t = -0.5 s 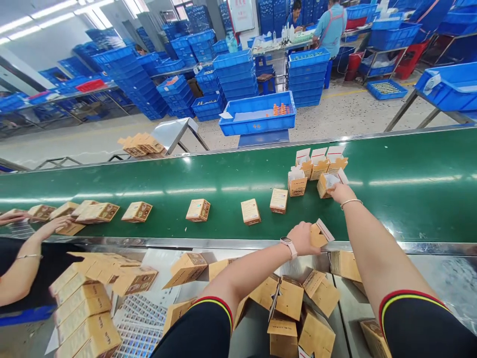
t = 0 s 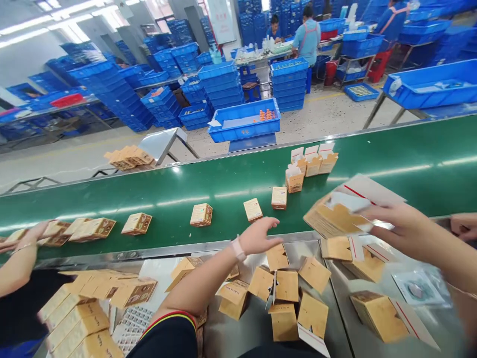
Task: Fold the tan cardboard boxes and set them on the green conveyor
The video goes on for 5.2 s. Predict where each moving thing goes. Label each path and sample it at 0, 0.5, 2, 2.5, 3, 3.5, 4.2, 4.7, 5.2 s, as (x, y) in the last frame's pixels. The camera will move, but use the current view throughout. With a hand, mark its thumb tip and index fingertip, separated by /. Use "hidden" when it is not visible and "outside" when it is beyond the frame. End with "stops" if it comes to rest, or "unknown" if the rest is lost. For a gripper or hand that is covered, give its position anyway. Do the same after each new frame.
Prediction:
tan cardboard box: (337, 215) hidden outside outside stops
tan cardboard box: (294, 179) (294, 179) (294, 179) (294, 179) (344, 174) hidden outside (462, 346) outside
left hand: (282, 247)/(280, 233) outside unknown

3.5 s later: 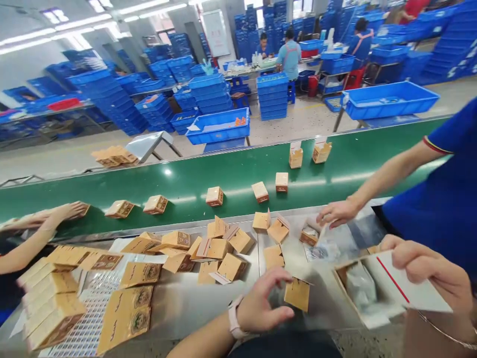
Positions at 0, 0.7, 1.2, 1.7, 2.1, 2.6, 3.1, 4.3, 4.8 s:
tan cardboard box: (365, 288) (338, 296) (332, 281) (336, 288) (341, 293) (312, 279) stops
tan cardboard box: (296, 156) (296, 156) (296, 156) (296, 156) (327, 230) (335, 263) (354, 264) (333, 257) (339, 260)
left hand: (295, 324)/(296, 280) (334, 316)/(329, 289) (327, 282)/(320, 275) (329, 276)/(316, 263) (344, 302)/(315, 269) (346, 321)/(333, 289) (356, 286)/(348, 259) (337, 257)/(329, 250) (338, 259)/(335, 255)
right hand: (409, 275)/(412, 284) (352, 317)/(344, 300) (332, 279)/(333, 283) (329, 275)/(328, 266) (337, 250)/(345, 239) (351, 294)/(344, 283) (372, 287)/(367, 266) (344, 261)/(338, 253) (343, 261)/(344, 255)

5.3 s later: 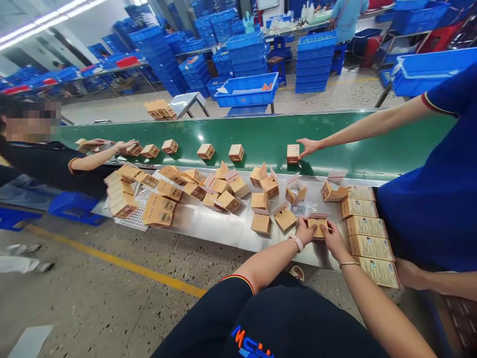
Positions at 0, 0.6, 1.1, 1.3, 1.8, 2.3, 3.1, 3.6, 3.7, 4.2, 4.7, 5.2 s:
tan cardboard box: (334, 191) (334, 191) (331, 190) (334, 174) (279, 255) (280, 244) (285, 238) (279, 241) (281, 241) (288, 240) (294, 236) (294, 236)
tan cardboard box: (295, 192) (295, 192) (295, 192) (295, 192) (295, 192) (295, 192) (295, 192) (295, 192) (295, 192) (295, 187) (215, 215) (221, 224)
right hand: (319, 224)/(321, 222) (320, 225)/(320, 224) (338, 192)/(338, 190) (349, 178)/(347, 182) (312, 257)/(303, 261) (291, 253)/(287, 241) (284, 232)/(287, 226) (283, 236)/(283, 231) (284, 238)/(286, 229) (300, 177)/(302, 183) (225, 210)/(221, 211) (222, 232)/(220, 226)

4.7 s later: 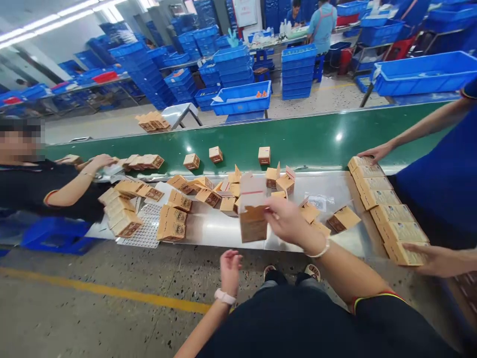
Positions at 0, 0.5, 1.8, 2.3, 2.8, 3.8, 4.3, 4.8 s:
tan cardboard box: (285, 221) (285, 221) (285, 221) (265, 217) (252, 219) stops
tan cardboard box: (308, 212) (308, 212) (308, 212) (308, 212) (308, 212) hidden hidden (298, 236)
tan cardboard box: (344, 220) (344, 220) (344, 220) (344, 220) (344, 220) hidden hidden (312, 223)
tan cardboard box: (320, 231) (320, 231) (320, 231) (320, 231) (322, 236) (295, 219) stops
tan cardboard box: (253, 217) (240, 230) (252, 228) (262, 222) (254, 227) (263, 216) (262, 214) (255, 225)
left hand: (238, 255)/(234, 252) (236, 243)/(233, 227) (248, 232)/(242, 219) (265, 232)/(256, 211) (251, 239)/(244, 221) (260, 218)/(255, 213) (261, 217)/(257, 213) (243, 227)/(237, 220)
right hand: (264, 210)/(258, 211) (244, 238)/(241, 231) (252, 229)/(262, 221) (269, 221)/(280, 213) (321, 242)/(334, 226) unknown

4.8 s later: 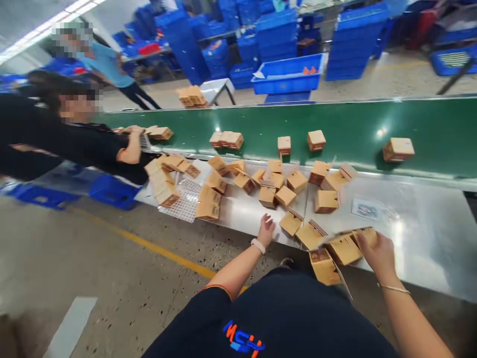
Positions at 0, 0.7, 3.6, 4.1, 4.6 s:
tan cardboard box: (309, 236) (313, 234) outside outside outside
tan cardboard box: (345, 249) (347, 236) (190, 254) (76, 252) outside
tan cardboard box: (366, 239) (373, 239) (197, 230) (68, 231) outside
tan cardboard box: (325, 266) (331, 251) (193, 279) (96, 274) outside
tan cardboard box: (291, 224) (289, 226) (142, 355) (33, 353) outside
left hand: (279, 223)/(270, 214) (287, 242)/(288, 212) (165, 339)/(166, 326) (47, 341)/(69, 330) unknown
right hand: (359, 236)/(366, 235) (324, 259)/(340, 252) (208, 235)/(199, 224) (86, 232)/(96, 224) outside

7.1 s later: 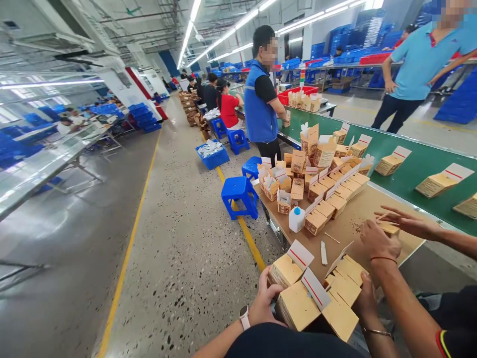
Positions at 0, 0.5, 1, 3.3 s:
tan cardboard box: (300, 304) (303, 292) (310, 282) hidden
tan cardboard box: (343, 289) (355, 310) (362, 291) hidden
tan cardboard box: (353, 271) (376, 302) (384, 288) hidden
tan cardboard box: (339, 317) (336, 323) (339, 304) hidden
tan cardboard box: (288, 270) (304, 258) (320, 259) hidden
left hand: (292, 329)/(284, 292) (287, 302)/(294, 273) (301, 298)/(303, 267) unknown

